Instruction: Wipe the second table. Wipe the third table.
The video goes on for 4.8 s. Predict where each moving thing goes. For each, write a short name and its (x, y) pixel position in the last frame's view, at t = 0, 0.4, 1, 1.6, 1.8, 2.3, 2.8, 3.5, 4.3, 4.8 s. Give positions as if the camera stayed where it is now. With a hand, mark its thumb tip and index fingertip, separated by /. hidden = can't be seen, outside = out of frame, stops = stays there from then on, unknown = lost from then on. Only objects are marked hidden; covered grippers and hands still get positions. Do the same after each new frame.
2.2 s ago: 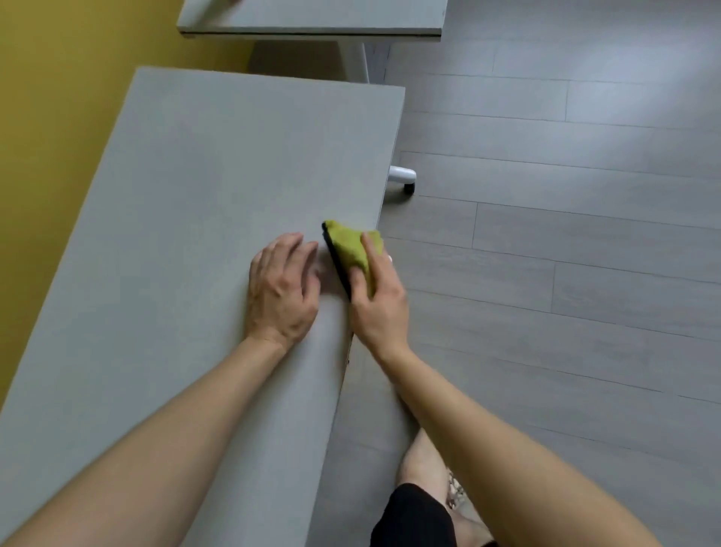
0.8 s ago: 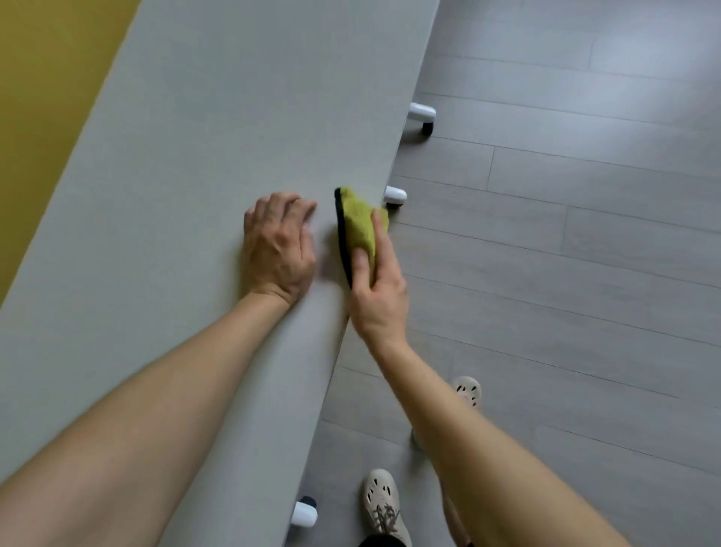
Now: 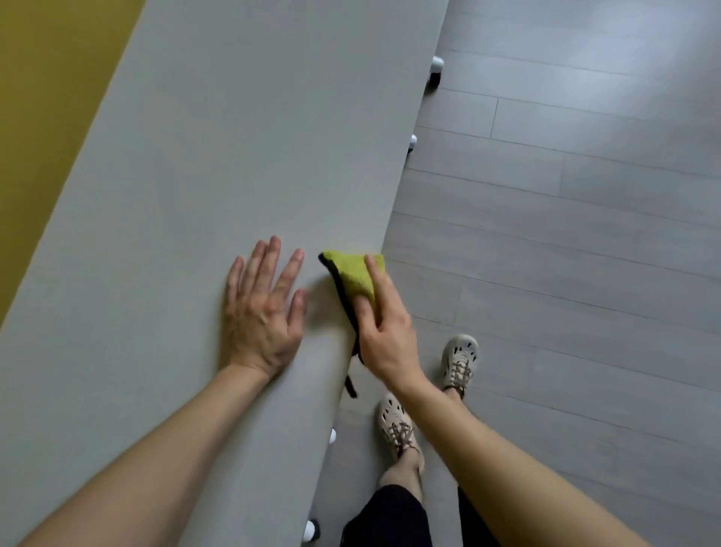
yellow-green and dark gray cleaning cloth: (354, 289) (342, 329) (296, 492) (280, 541) (314, 408) (298, 475) outside outside outside outside
left hand: (299, 286)/(294, 248) (300, 286)/(295, 247) (245, 450)/(248, 422) (238, 519)/(240, 475) (242, 520)/(244, 475) (238, 518)/(242, 474) outside/(211, 545) outside outside outside
right hand: (354, 294)/(363, 249) (342, 344)/(353, 298) (295, 499)/(309, 449) outside/(295, 503) (318, 425)/(333, 375) (300, 494)/(313, 440) outside outside outside outside

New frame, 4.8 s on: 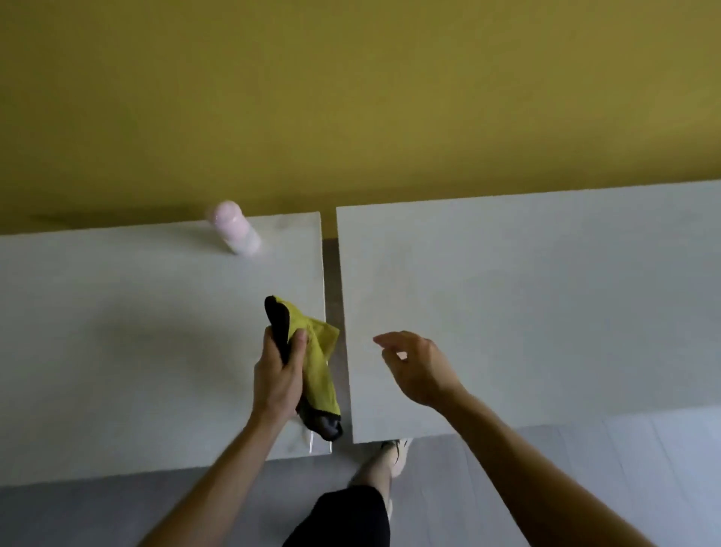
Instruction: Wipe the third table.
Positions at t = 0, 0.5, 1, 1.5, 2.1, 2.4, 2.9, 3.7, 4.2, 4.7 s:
yellow-green and dark gray cleaning cloth: (308, 363) (352, 277) (352, 252) (352, 262) (350, 289) (348, 243) (354, 331) (351, 317) (350, 268) (353, 326)
left hand: (299, 329)/(294, 328) (358, 292)/(338, 272) (364, 272)/(342, 250) (355, 291)/(341, 260) (351, 311)/(338, 285) (349, 257)/(336, 236) (357, 351)/(338, 324) (354, 338)/(340, 312) (351, 286)/(337, 264) (353, 352)/(340, 320)
right hand: (387, 347)/(374, 338) (425, 265)/(424, 239) (423, 272)/(425, 242) (415, 281)/(417, 248) (412, 286)/(410, 250) stops

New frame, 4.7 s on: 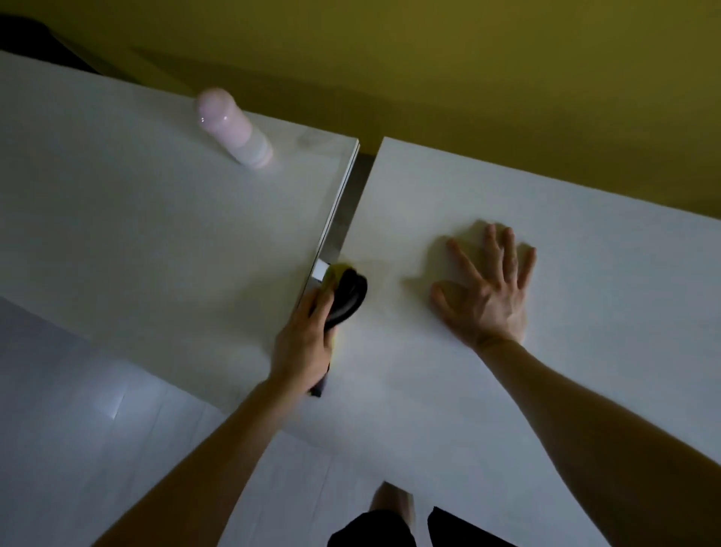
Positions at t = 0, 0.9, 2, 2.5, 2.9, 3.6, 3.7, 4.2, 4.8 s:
yellow-green and dark gray cleaning cloth: (341, 303) (421, 215) (452, 171) (473, 175) (403, 162) (483, 178) (551, 193) (429, 159) (433, 155)
left hand: (329, 333)/(327, 291) (379, 268)/(376, 242) (398, 231)/(376, 201) (401, 229)/(380, 199) (398, 230)/(380, 198) (417, 228)/(407, 198) stops
right hand: (438, 287)/(457, 239) (449, 230)/(452, 206) (447, 169)/(469, 160) (468, 171)/(470, 148) (399, 154)/(405, 136) (481, 172)/(479, 146) (548, 188)/(548, 162) (426, 157)/(425, 133) (414, 150)/(422, 134)

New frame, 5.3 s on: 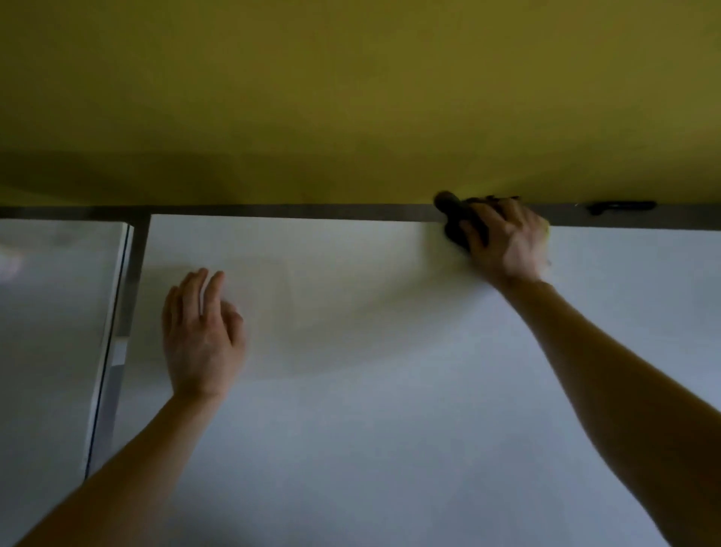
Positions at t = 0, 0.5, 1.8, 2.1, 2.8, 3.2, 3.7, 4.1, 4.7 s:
yellow-green and dark gray cleaning cloth: (479, 224) (536, 239) (429, 227) (567, 228) (690, 230) outside (658, 229) outside outside
left hand: (227, 300)/(213, 271) (420, 310)/(377, 280) (403, 310)/(373, 281) (403, 310)/(374, 278) (536, 312)/(529, 284) (670, 303)/(648, 276) (659, 304)/(638, 276) (665, 303)/(648, 273) (669, 301)/(652, 272)
right hand: (460, 221)/(468, 208) (535, 234)/(527, 207) (429, 238)/(427, 207) (546, 228)/(552, 209) (679, 228)/(677, 215) outside (657, 233)/(641, 212) outside outside

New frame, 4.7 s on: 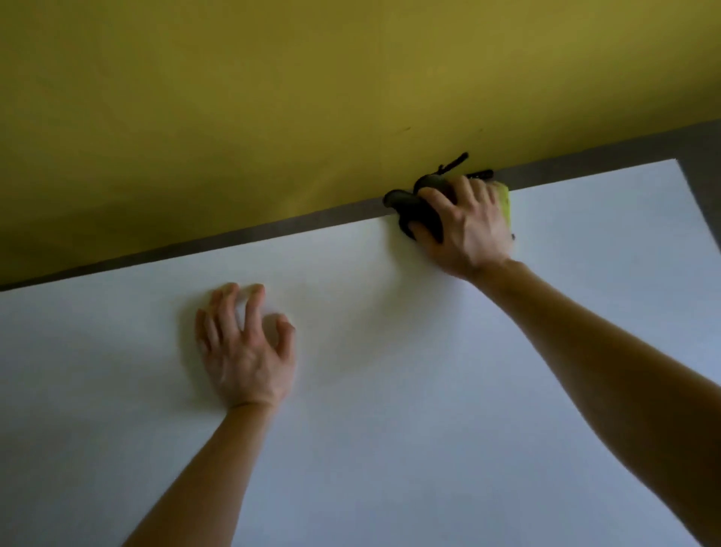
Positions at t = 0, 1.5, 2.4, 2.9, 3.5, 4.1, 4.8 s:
yellow-green and dark gray cleaning cloth: (437, 210) (480, 197) (472, 360) outside outside outside outside
left hand: (273, 314)/(254, 287) (459, 278)/(429, 250) (399, 323)/(428, 318) outside outside outside outside
right hand: (416, 220)/(425, 193) (464, 202)/(465, 190) (486, 351)/(472, 313) outside outside outside outside

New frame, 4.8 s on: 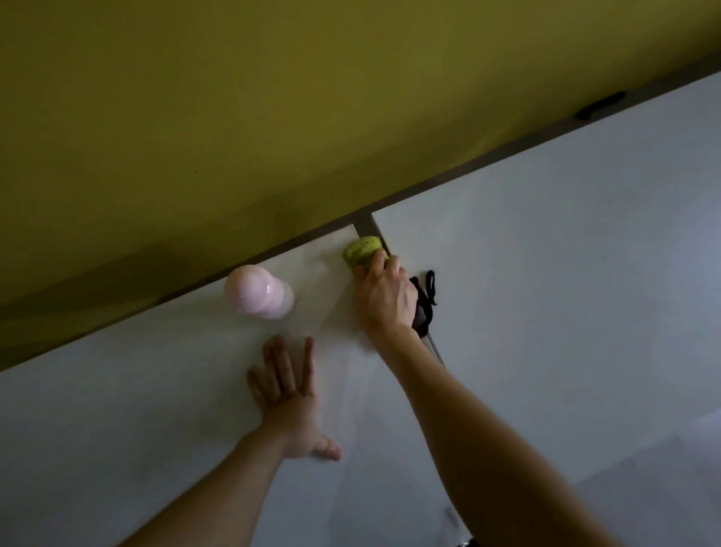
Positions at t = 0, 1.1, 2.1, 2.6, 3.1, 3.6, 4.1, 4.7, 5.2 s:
yellow-green and dark gray cleaning cloth: (381, 271) (395, 305) (432, 386) (430, 382) (432, 385) (477, 489) outside (406, 542) (412, 545)
left hand: (349, 452)/(298, 342) (352, 452)/(302, 338) (351, 455)/(303, 335) (352, 455)/(304, 334) (350, 453)/(306, 332) (332, 452)/(333, 421) (300, 533)/(310, 489) (290, 539)/(304, 493) (289, 538)/(303, 496)
right hand: (368, 267)/(387, 256) (388, 296)/(398, 303) (429, 393)/(434, 363) (429, 388)/(436, 375) (435, 399)/(438, 382) (480, 491)/(478, 481) outside/(477, 532) outside/(430, 539) outside

